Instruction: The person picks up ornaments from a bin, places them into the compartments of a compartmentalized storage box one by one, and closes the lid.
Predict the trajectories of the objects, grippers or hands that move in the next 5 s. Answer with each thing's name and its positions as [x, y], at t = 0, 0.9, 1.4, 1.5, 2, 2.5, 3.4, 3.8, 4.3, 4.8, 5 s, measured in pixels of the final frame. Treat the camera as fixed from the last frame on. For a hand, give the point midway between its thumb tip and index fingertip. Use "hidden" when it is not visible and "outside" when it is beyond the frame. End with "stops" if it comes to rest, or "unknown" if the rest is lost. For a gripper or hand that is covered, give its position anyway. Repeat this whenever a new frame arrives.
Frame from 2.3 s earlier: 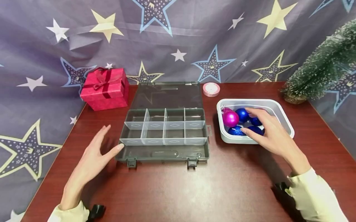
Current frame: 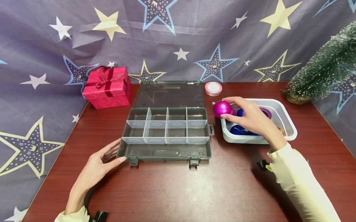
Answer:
smooth magenta ball ornament: [222, 109] [203, 110] [196, 116] stops
glossy dark blue ball ornament: [261, 117] [261, 117] [261, 117] [261, 117] [261, 117] [261, 117] [260, 117] [260, 117] [251, 111] [236, 106] [229, 104]
right hand: [219, 109] [199, 109] [205, 107] [208, 106] [228, 105] [255, 108] [255, 115] [254, 115] [246, 110] [233, 105] [227, 104]

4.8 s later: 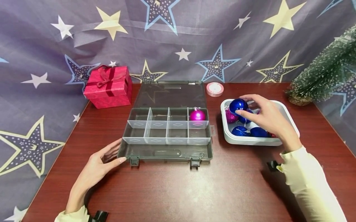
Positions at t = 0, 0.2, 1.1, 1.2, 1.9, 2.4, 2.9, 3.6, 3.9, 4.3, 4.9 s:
glossy dark blue ball ornament: [239, 107] [232, 105] [202, 106] [199, 107] [185, 109] [178, 116] stops
right hand: [235, 106] [229, 104] [198, 105] [195, 106] [181, 108] [181, 107] [197, 104] [229, 106] [230, 110] [227, 113] [225, 115]

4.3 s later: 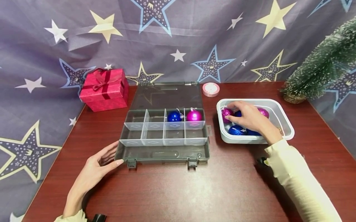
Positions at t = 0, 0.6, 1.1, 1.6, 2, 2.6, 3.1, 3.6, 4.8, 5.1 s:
glittery pink ball ornament: [228, 115] [228, 115] [229, 113] [230, 107] [220, 106] [204, 105] [190, 105] [177, 105] [155, 118] [155, 118]
right hand: [223, 113] [221, 115] [224, 112] [227, 107] [217, 106] [200, 105] [185, 104] [173, 104] [155, 106] [163, 104]

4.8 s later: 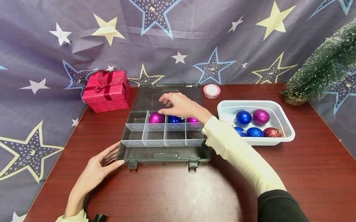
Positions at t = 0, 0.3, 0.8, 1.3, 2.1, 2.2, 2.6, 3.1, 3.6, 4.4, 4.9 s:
satin blue ball ornament: [243, 118] [243, 118] [243, 118] [243, 118] [243, 118] [245, 117] [241, 118] [240, 117] [238, 110] [216, 102] [199, 102]
right hand: [157, 107] [164, 105] [187, 104] [214, 105] [241, 113] [241, 115] [237, 118] [235, 116] [234, 109] [214, 102] [197, 101]

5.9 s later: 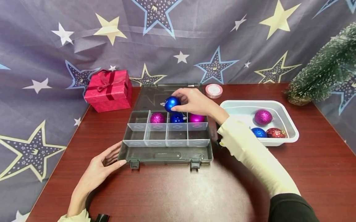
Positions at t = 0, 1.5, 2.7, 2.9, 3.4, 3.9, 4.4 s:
satin blue ball ornament: [172, 104] [140, 113] [140, 120] stops
right hand: [169, 104] [139, 108] [194, 106] [210, 106] [244, 111] [259, 115] [257, 115]

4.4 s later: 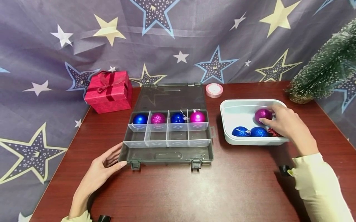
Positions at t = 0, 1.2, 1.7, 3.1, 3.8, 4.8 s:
glittery pink ball ornament: [264, 117] [254, 114] [245, 110] [205, 119] [199, 133] [199, 133]
right hand: [258, 115] [249, 113] [241, 110] [201, 119] [201, 121] [237, 121]

